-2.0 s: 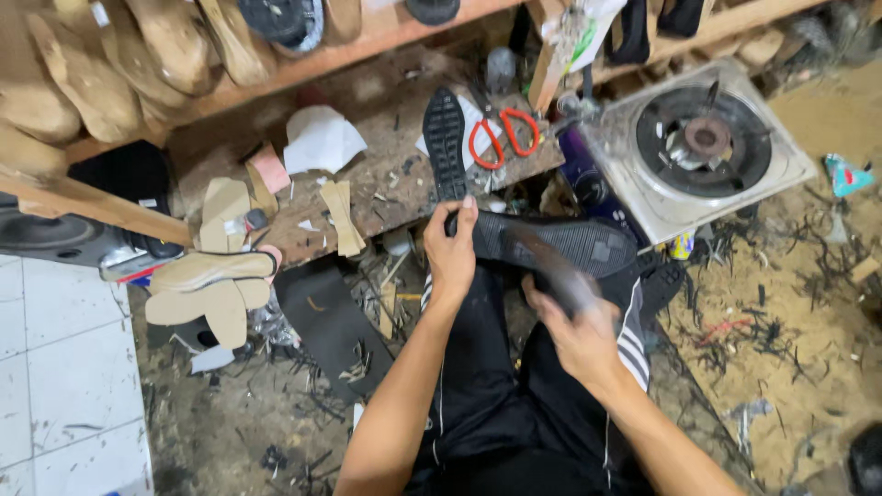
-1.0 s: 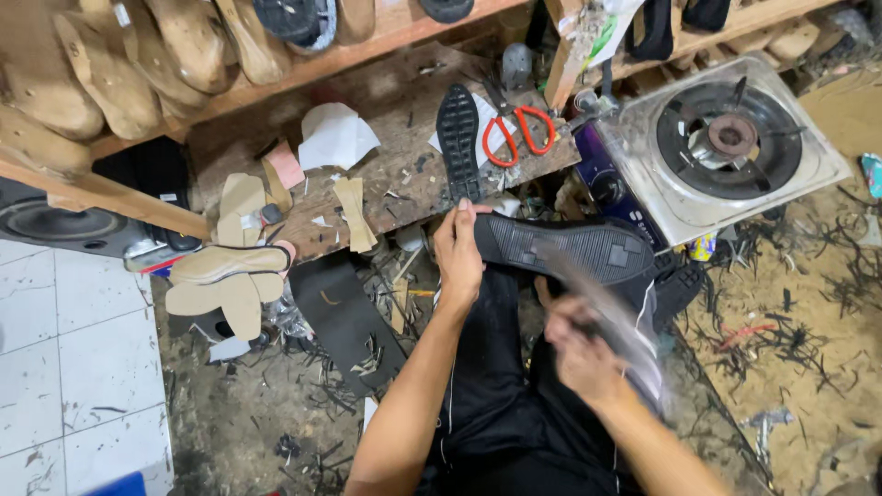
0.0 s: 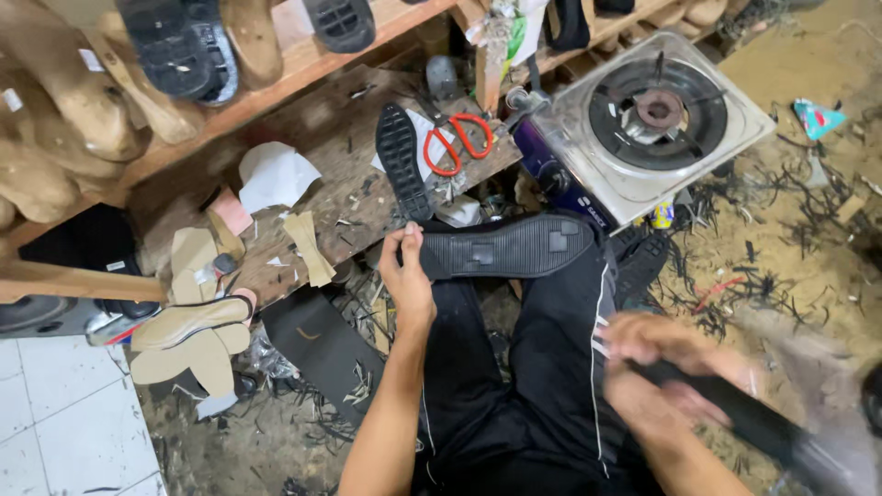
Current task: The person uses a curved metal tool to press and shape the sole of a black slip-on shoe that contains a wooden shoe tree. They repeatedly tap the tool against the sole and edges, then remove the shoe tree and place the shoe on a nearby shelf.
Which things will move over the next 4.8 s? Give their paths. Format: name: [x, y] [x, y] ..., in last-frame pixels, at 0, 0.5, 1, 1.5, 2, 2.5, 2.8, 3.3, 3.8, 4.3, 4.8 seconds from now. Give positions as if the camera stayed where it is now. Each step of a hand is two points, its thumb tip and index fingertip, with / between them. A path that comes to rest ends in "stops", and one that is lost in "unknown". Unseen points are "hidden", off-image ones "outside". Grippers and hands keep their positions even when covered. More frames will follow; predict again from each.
curved metal hammer with black handle: [751, 417] [583, 301] [768, 369] [674, 371] [602, 281] [677, 307] [585, 289] [687, 312] [619, 308] hidden hidden
black slip-on shoe on wooden last: [502, 248] [489, 249] [480, 252] [481, 252] [484, 248] [487, 249] [492, 247] [495, 247] [498, 240] [562, 318] [524, 327]
left hand: [411, 222]/[419, 227] [397, 223]/[407, 230] [474, 255]/[484, 209] [476, 250]/[483, 211] [475, 252]/[486, 210] [481, 248]/[491, 209] [482, 246]/[491, 208] [486, 248]/[494, 209] [490, 252]/[520, 199] [541, 308]/[542, 211] [472, 241]/[491, 247]
right hand: [697, 393]/[639, 337] [575, 337]/[573, 326] [642, 344]/[634, 325] [611, 340]/[603, 320] [591, 303]/[600, 297] [629, 303]/[625, 303] [569, 315]/[577, 298] [621, 296]/[617, 300] [610, 331]/[606, 337] [563, 387]/[600, 312] [535, 371]/[554, 309]

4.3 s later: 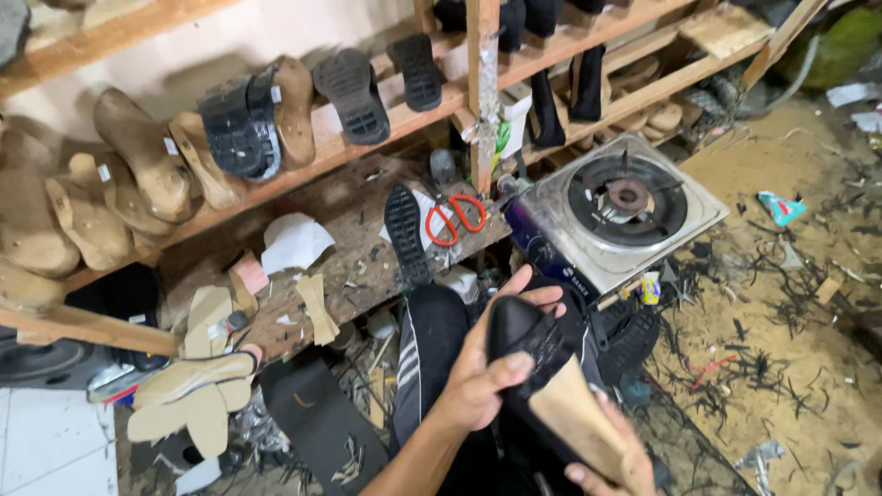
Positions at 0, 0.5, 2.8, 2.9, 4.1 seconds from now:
black slip-on shoe on wooden last: [554, 386] [519, 399] hidden hidden hidden
left hand: [527, 365]/[528, 279] [468, 310]/[486, 317] unknown
right hand: [562, 467]/[594, 385] [532, 449]/[549, 382] [568, 204]/[565, 198] [566, 217]/[563, 213] [522, 135]/[569, 101]

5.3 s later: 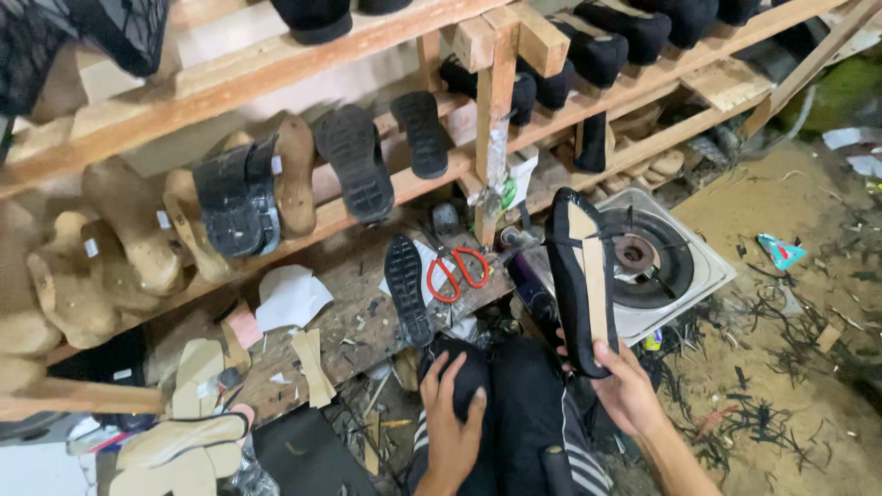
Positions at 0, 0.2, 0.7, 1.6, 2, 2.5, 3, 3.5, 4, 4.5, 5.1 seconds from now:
black slip-on shoe on wooden last: [582, 282] [558, 338] [518, 412] [507, 434] [505, 439] [530, 406] [564, 370] [563, 374] [566, 376] [558, 393] [520, 432]
left hand: [481, 390]/[461, 354] [521, 346]/[493, 295] [520, 389]/[502, 348] [419, 278]/[374, 251] [446, 326]/[446, 305] [463, 440]/[457, 396] [595, 492]/[534, 410] outside/[536, 423] outside/[533, 422] [538, 480]/[500, 408] [522, 442]/[485, 381]
right hand: [598, 339]/[575, 320] [570, 422]/[560, 375] [569, 457]/[571, 385] [567, 434]/[559, 417] [483, 414]/[522, 339] [532, 387]/[570, 295] [610, 282]/[564, 238] [605, 286]/[559, 242] [606, 288]/[560, 241] [594, 310]/[557, 252] [480, 386]/[507, 325]

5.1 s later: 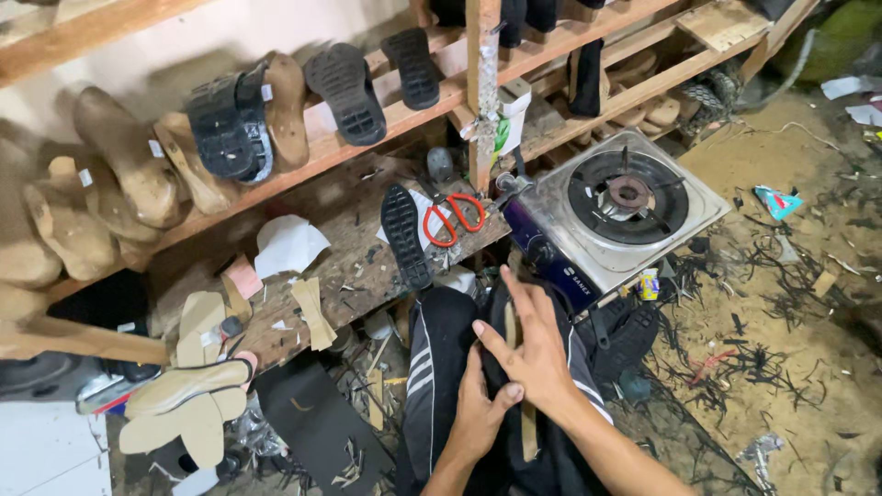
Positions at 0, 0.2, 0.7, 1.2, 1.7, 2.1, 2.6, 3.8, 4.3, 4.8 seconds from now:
black slip-on shoe on wooden last: [521, 372] [508, 379] [493, 382] [497, 376] [507, 372] stops
black rubber sole: [346, 92] [346, 92] [346, 92] [346, 92] [346, 92] [346, 92] [346, 92] [388, 188] [415, 250] [548, 317]
left hand: [523, 384]/[486, 332] [506, 376]/[476, 338] [488, 363]/[464, 341] [498, 357]/[467, 320] [450, 321]/[442, 299] [422, 287]/[415, 267] [365, 187]/[355, 163] [402, 205]/[398, 163] [366, 227]/[422, 194] [520, 324]/[508, 284]
right hand: [480, 330]/[505, 270] [511, 346]/[525, 306] [545, 458]/[534, 417] [554, 417]/[558, 388] [578, 342]/[567, 332] [593, 334]/[583, 326] [591, 337]/[583, 329] [582, 333]/[573, 328] [587, 323]/[578, 316] [554, 358]/[558, 318]

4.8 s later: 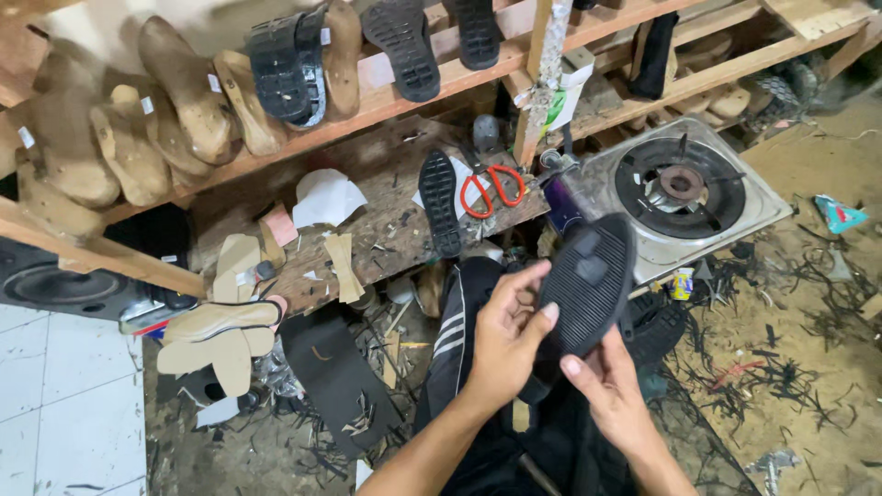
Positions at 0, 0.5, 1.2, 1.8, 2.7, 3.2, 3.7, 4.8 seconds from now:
black slip-on shoe on wooden last: [525, 402] [520, 361] [481, 331] [445, 302] [442, 300] [445, 298] [479, 279] [452, 299]
black rubber sole: [582, 296] [654, 310] [658, 289] [664, 250] [642, 231] [620, 249] [545, 311] [618, 255]
left hand: [546, 304]/[539, 264] [530, 312]/[530, 279] [482, 308]/[474, 271] [442, 286]/[423, 245] [447, 283]/[410, 229] [450, 284]/[415, 228] [441, 252]/[464, 224] [406, 263]/[423, 232]
right hand: [574, 343]/[584, 304] [644, 339]/[671, 298] [646, 326]/[676, 276] [697, 222]/[637, 184] [675, 181]/[585, 147] [650, 215]/[599, 190] [563, 312]/[554, 298] [629, 222]/[581, 220]

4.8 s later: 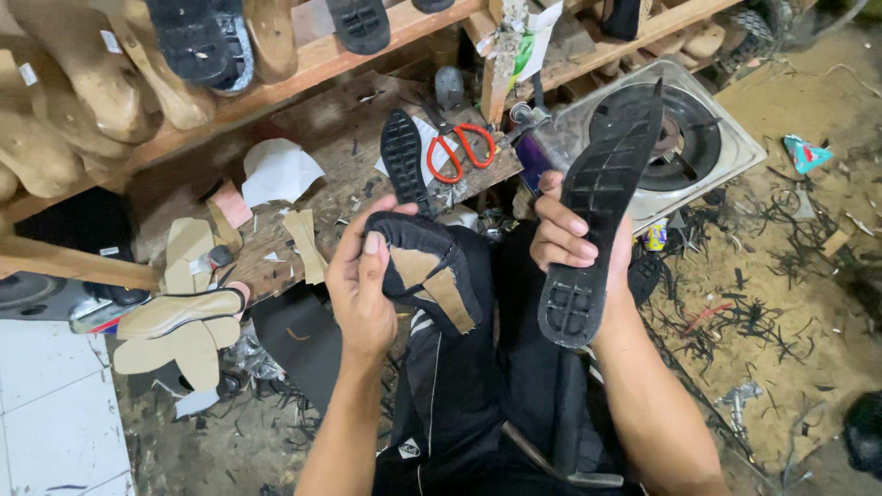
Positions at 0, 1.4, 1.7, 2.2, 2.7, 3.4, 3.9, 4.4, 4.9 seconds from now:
black slip-on shoe on wooden last: [427, 270] [449, 267] [448, 271] [450, 272] [463, 280] [458, 292] [420, 308] [413, 296] [406, 302]
black rubber sole: [595, 214] [490, 287] [489, 285] [489, 287] [484, 291] [464, 295] [419, 305] [411, 299] [402, 299]
left hand: [374, 238]/[389, 202] [449, 253]/[442, 200] [472, 252]/[450, 205] [472, 249]/[455, 210] [464, 251]/[454, 220] [433, 259]/[435, 229] [369, 260]/[373, 233] [386, 272]/[376, 238] [391, 284]/[370, 248]
right hand: [606, 177]/[556, 178] [513, 283]/[503, 276] [514, 286]/[506, 281] [516, 286]/[507, 279] [512, 289]/[499, 282] [487, 300]/[484, 307] [454, 330]/[458, 340] [442, 313]/[441, 316] [433, 315]/[439, 322]

